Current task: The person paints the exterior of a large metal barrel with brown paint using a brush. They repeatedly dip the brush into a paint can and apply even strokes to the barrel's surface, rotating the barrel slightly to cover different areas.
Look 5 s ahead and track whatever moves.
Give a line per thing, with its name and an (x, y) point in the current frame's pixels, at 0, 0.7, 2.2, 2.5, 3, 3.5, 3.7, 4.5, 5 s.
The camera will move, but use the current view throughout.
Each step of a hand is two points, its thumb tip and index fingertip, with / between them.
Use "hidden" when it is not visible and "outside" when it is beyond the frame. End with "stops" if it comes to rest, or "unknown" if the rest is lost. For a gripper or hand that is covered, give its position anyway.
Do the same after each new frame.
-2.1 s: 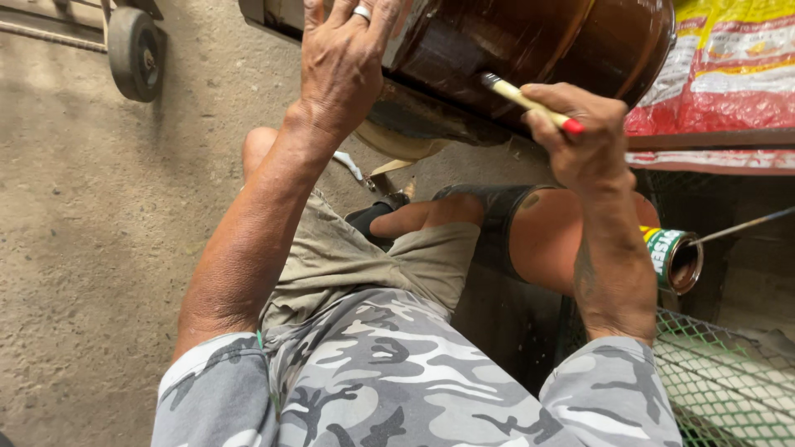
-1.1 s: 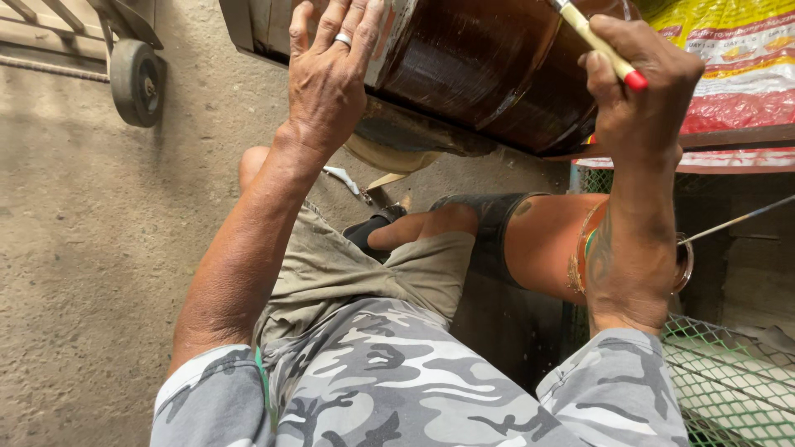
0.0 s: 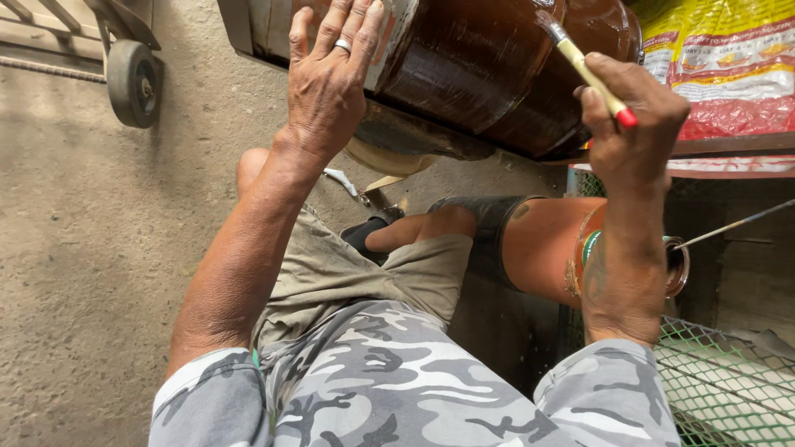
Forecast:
paintbrush with red-tipped cream handle: (581, 66) (518, 88) (404, 141) (420, 112) (416, 111) (442, 95) (496, 78) (742, 315) (706, 299)
yellow and green paint can: (667, 264) (667, 264) (667, 264) (667, 264) (667, 264) (667, 264) (667, 264) (667, 264) (774, 296)
left hand: (338, 55)/(373, 3) (341, 56)/(375, 2) (352, 56)/(376, 2) (341, 58)/(372, 3) (332, 56)/(372, 2) (330, 57)/(371, 3) (333, 62)/(374, 11) (561, 192)/(606, 182) (618, 287)/(653, 229)
right hand: (585, 88)/(585, 67) (525, 97)/(528, 76) (406, 168)/(400, 138) (427, 124)/(421, 101) (411, 142)/(411, 110) (447, 103)/(442, 85) (495, 100)/(503, 69) (753, 323)/(746, 311) (716, 299)/(710, 295)

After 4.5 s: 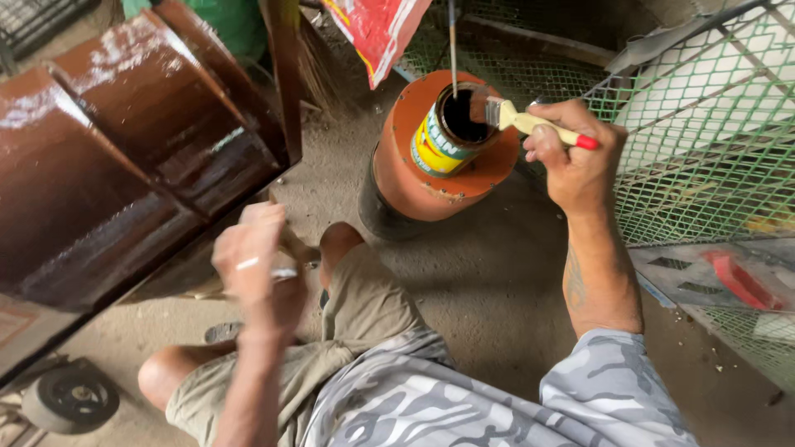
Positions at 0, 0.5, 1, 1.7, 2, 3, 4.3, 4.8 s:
paintbrush with red-tipped cream handle: (532, 125) (506, 137) (491, 140) (539, 148) (545, 156) (549, 163) outside outside
yellow and green paint can: (452, 130) (455, 152) (461, 151) (458, 153) (456, 150) (454, 151) (341, 194) (341, 194)
left hand: (277, 247)/(276, 216) (461, 194)/(415, 132) (468, 194)/(419, 130) (465, 195)/(416, 133) (461, 193)/(412, 132) (461, 193)/(417, 132) (61, 395)/(1, 406) outside
right hand: (542, 124)/(534, 116) (510, 130)/(506, 128) (484, 135)/(485, 139) (570, 140)/(551, 138) (583, 158)/(563, 153) (598, 168)/(580, 160) (23, 342)/outside (30, 370)/outside

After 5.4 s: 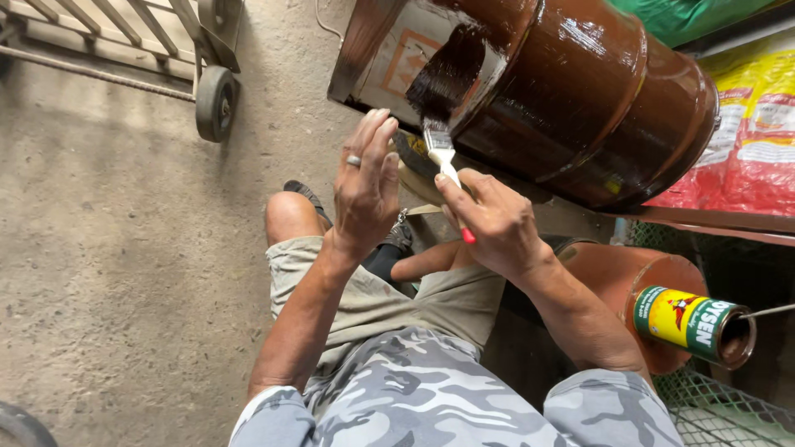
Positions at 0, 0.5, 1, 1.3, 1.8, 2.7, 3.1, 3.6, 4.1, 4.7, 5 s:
paintbrush with red-tipped cream handle: (448, 171) (511, 102) (446, 176) (489, 115) (431, 178) (420, 172) (445, 156) (483, 110) (452, 135) (396, 174) (468, 91)
left hand: (390, 155)/(390, 124) (382, 188)/(385, 161) (373, 208)/(371, 181) (372, 202)/(369, 176) (370, 199)/(366, 171) (356, 191)/(330, 155) (314, 114)/(314, 38) (327, 93)/(343, 19) (305, 91)/(335, 21) (301, 76)/(355, 66) (308, 77)/(358, 64)
right hand: (447, 206)/(440, 181) (510, 138)/(512, 110) (449, 197)/(439, 177) (497, 137)/(496, 113) (440, 200)/(426, 178) (438, 193)/(425, 175) (457, 181)/(442, 159) (492, 137)/(488, 112) (465, 150)/(452, 127) (407, 198)/(394, 179) (475, 116)/(467, 92)

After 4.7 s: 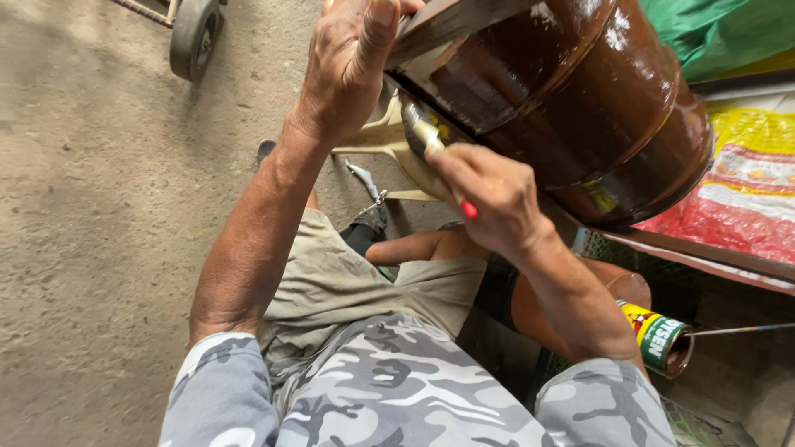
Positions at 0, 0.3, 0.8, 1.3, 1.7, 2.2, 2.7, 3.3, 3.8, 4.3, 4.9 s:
paintbrush with red-tipped cream handle: (435, 149) (546, 69) (432, 152) (482, 106) (496, 86) (471, 116) (448, 126) outside (513, 28) (551, 10) (566, 26)
left hand: (376, 16)/(415, 21) (380, 20)/(417, 20) (370, 25)/(406, 15) (355, 31)/outside (346, 31)/outside (293, 19)/outside (329, 27)/outside (347, 33)/outside (350, 35)/outside (351, 37)/outside (358, 43)/outside
right hand: (440, 176)/(434, 154) (543, 98)/(547, 69) (432, 184)/(431, 148) (479, 124)/(481, 99) (495, 97)/(497, 71) (457, 145)/(459, 115) (448, 170)/(439, 137) (532, 12)/outside (518, 47)/(507, 37) (534, 16)/(533, 3) (553, 26)/(543, 15)

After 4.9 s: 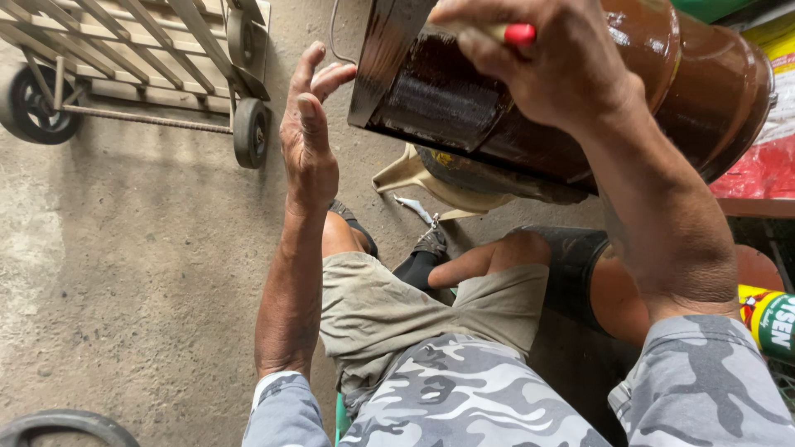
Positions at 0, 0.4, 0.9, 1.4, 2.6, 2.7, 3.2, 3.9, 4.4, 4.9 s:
paintbrush with red-tipped cream handle: (478, 30) (428, 64) (424, 95) (407, 120) (405, 143) (396, 129) (408, 109) (444, 96) (398, 156) (387, 138)
left hand: (305, 108)/(316, 45) (303, 106)/(315, 45) (301, 106)/(313, 46) (296, 104)/(313, 51) (296, 104)/(302, 47) (295, 104)/(299, 45) (285, 106)/(294, 47) (286, 110)/(301, 54) (283, 106)/(302, 50) (286, 105)/(300, 44)
right hand: (466, 34)/(453, 28) (439, 87)/(428, 75) (430, 118)/(415, 104) (426, 163)/(413, 142) (418, 183)/(410, 165) (419, 174)/(411, 157) (425, 150)/(416, 131) (453, 125)/(441, 111) (417, 195)/(403, 173) (417, 185)/(415, 175)

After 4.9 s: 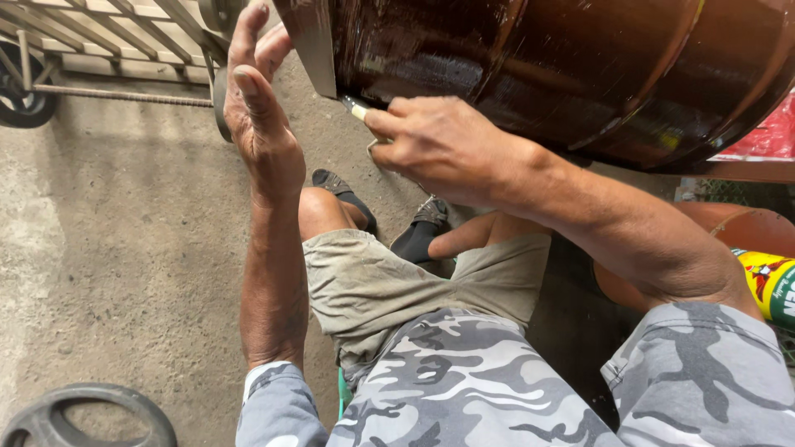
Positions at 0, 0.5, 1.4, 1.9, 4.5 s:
paintbrush with red-tipped cream handle: (365, 117) (425, 98) (413, 53) (369, 137) hidden
left hand: (244, 87)/(256, 16) (243, 86)/(258, 19) (243, 85)/(261, 19) (240, 89)/(257, 20) (227, 99)/(253, 33)
right hand: (400, 166)/(398, 156) (446, 126)/(427, 99) (425, 67)/(417, 41) (375, 151)/(372, 138) unknown

